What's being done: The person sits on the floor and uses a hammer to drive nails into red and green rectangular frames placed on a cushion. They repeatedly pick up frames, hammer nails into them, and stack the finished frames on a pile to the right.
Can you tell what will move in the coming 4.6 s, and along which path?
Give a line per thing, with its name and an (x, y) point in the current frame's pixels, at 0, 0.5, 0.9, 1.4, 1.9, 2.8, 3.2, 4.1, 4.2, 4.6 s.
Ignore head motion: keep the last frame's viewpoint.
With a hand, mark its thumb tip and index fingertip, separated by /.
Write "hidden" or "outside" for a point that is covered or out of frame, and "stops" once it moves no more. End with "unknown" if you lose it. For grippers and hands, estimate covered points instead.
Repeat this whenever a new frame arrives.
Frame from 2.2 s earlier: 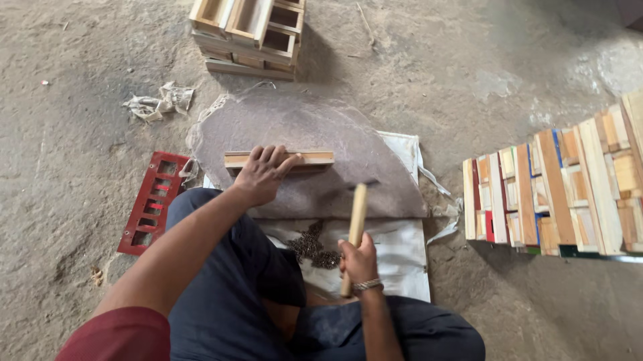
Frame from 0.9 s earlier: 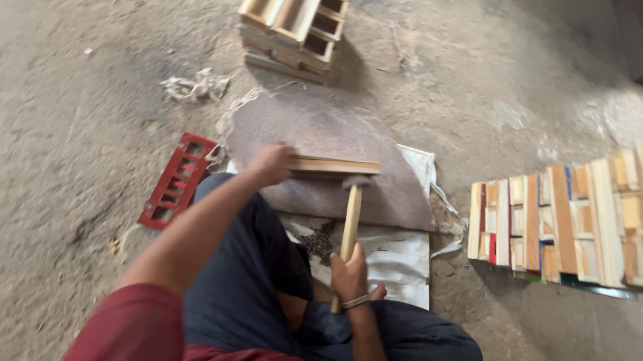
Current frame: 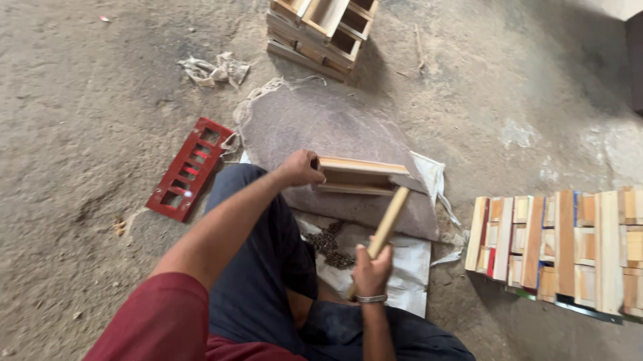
open rectangular wooden box: (359, 175) (333, 171) (333, 171) (333, 171) (335, 176) (322, 175) stops
red panel with window cutouts: (189, 168) (193, 165) (182, 158) (339, 149) (339, 172) (323, 170) stops
left hand: (323, 181)/(315, 173) (214, 166)/(193, 149) (193, 174)/(167, 156) (314, 172)/(319, 143) (304, 179)/(285, 140) (275, 173)/(290, 132) (281, 175)/(290, 139) (292, 173)/(283, 160) (293, 156)/(276, 135) (310, 257)/(319, 240)
right hand: (361, 246)/(372, 240) (366, 232)/(369, 236) (361, 233)/(363, 239) (361, 238)/(376, 240) (374, 199)/(404, 192) (353, 209)/(364, 162) (357, 205)/(364, 161) (345, 202)/(382, 177) (350, 211)/(387, 189) (348, 264)/(373, 270)

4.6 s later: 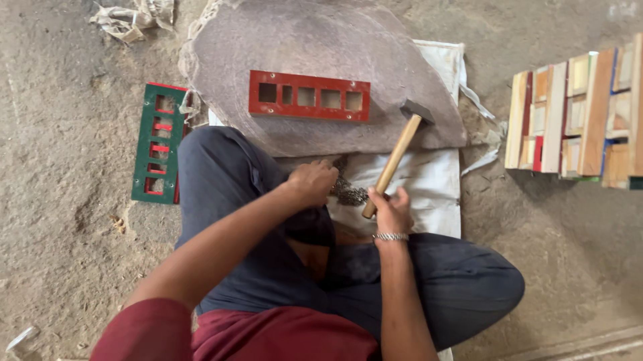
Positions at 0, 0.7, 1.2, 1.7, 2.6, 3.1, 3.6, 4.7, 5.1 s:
hammer with wooden handle: (396, 158) (393, 156) (390, 156) (392, 156) (401, 157) (390, 135) (377, 130) (511, 126) (390, 112)
left hand: (326, 198)/(331, 178) (346, 190)/(339, 184) (341, 125)/(339, 124) (343, 82)/(344, 77) (348, 91)/(350, 88) (348, 86)/(352, 78) (349, 89)/(344, 59) (337, 86)/(337, 56) (341, 83)/(339, 62)
right hand: (370, 194)/(399, 192) (371, 179)/(380, 175) (368, 177)/(380, 174) (365, 178)/(376, 176) (381, 178)/(398, 160) (373, 173)/(397, 147) (366, 169)/(382, 142) (467, 150)/(516, 132) (379, 156)/(400, 133)

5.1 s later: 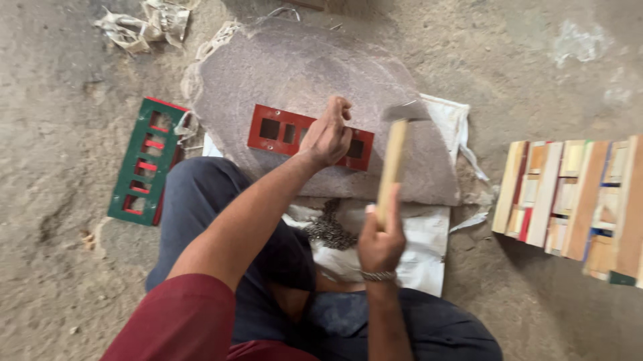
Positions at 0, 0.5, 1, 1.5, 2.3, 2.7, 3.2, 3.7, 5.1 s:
hammer with wooden handle: (391, 172) (397, 194) (384, 221) (395, 218) (393, 215) (393, 218) (394, 222) (395, 224) (342, 177)
open rectangular wooden box: (310, 139) (309, 139) (312, 136) (330, 143) (335, 147) stops
red panel with window cutouts: (310, 137) (309, 136) (312, 133) (331, 138) (334, 143) stops
left hand: (345, 126)/(347, 106) (351, 126)/(354, 112) (327, 132)/(330, 99) (276, 146)/(301, 89) (326, 224)/(325, 221) (329, 157)/(329, 161) (297, 103)/(299, 97) (303, 111)/(307, 110) (309, 117)/(314, 114)
right hand: (373, 207)/(397, 188) (371, 231)/(401, 213) (370, 233)/(389, 213) (383, 227)/(402, 211) (379, 225)/(401, 209) (381, 228)/(402, 212) (383, 232)/(403, 215) (379, 234)/(403, 216) (329, 217)/(350, 183)

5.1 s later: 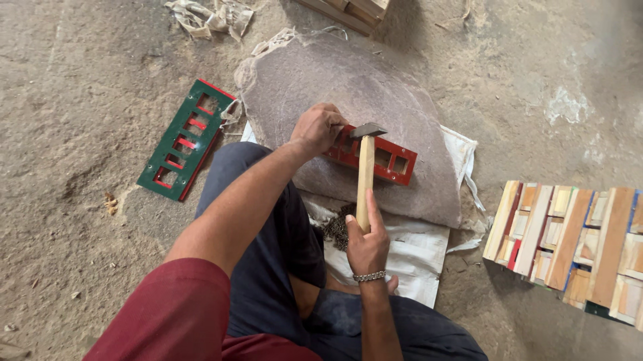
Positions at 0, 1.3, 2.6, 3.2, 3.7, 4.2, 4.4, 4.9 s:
hammer with wooden handle: (366, 183) (359, 174) (386, 193) (398, 239) (391, 239) (394, 227) (381, 213) (386, 223)
open rectangular wooden box: (365, 156) (365, 156) (364, 154) (351, 115) (340, 118) (336, 146) stops
red panel with window cutouts: (365, 153) (365, 153) (364, 151) (353, 113) (343, 114) (338, 144) stops
left hand: (340, 126)/(345, 125) (337, 126)/(336, 95) (332, 119)/(333, 95) (344, 166)/(327, 120) (330, 135)/(359, 110) (351, 213)/(356, 196) (332, 235)/(350, 214) (330, 225)/(330, 225)
right hand: (349, 218)/(372, 190) (346, 208)/(364, 180) (364, 227)/(389, 208) (375, 250)/(404, 237) (372, 247)/(399, 235) (368, 240)/(399, 229) (364, 234)/(386, 216) (367, 235)/(394, 221)

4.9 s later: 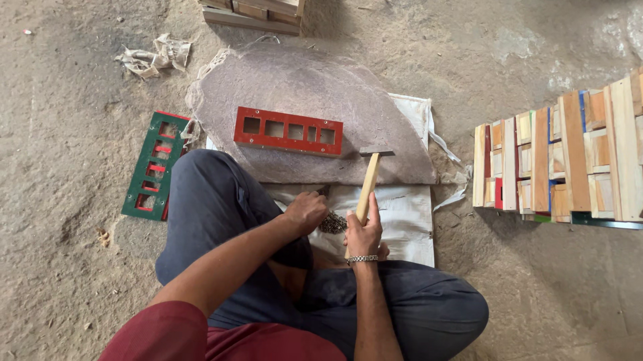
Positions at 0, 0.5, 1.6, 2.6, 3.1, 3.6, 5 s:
hammer with wooden handle: (365, 197) (365, 196) (363, 192) (352, 170) (349, 161) (347, 165) (375, 144)
left hand: (317, 216)/(318, 216) (328, 205)/(330, 206) (325, 128)/(329, 126) (326, 125)/(329, 107) (326, 127)/(320, 101) (326, 127)/(319, 101) (317, 122)/(316, 100)
right hand: (349, 212)/(373, 193) (347, 213)/(372, 193) (345, 218)/(368, 196) (340, 203)/(358, 177) (338, 194)/(355, 165) (339, 199)/(354, 172) (349, 183)/(368, 166)

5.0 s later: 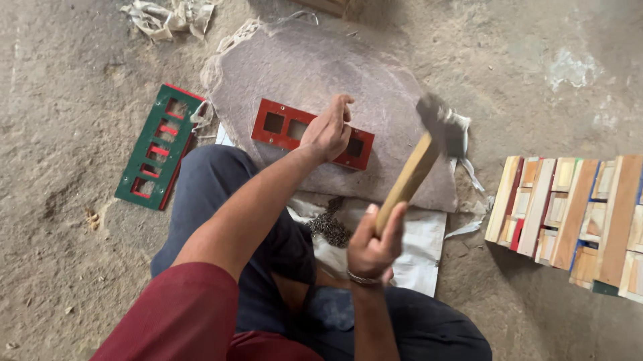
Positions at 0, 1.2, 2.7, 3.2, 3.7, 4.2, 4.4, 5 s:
hammer with wooden handle: (410, 175) (396, 226) (397, 230) (397, 231) (401, 226) (363, 179) (353, 172) (351, 171)
open rectangular wooden box: (312, 136) (337, 146) (355, 151) stops
red panel with window cutouts: (312, 133) (337, 143) (355, 148) stops
left hand: (344, 125)/(348, 101) (294, 150)/(316, 97) (320, 113)/(322, 111) (323, 119)/(328, 119) (327, 121)/(329, 125) (330, 120)/(337, 105) (328, 122)/(332, 99) (329, 122)/(329, 95)
right hand: (371, 210)/(397, 200) (380, 236)/(403, 223) (381, 238)/(403, 225) (380, 240)/(404, 227) (373, 243)/(408, 229) (345, 216)/(369, 188) (341, 211)/(361, 181) (339, 208)/(358, 178)

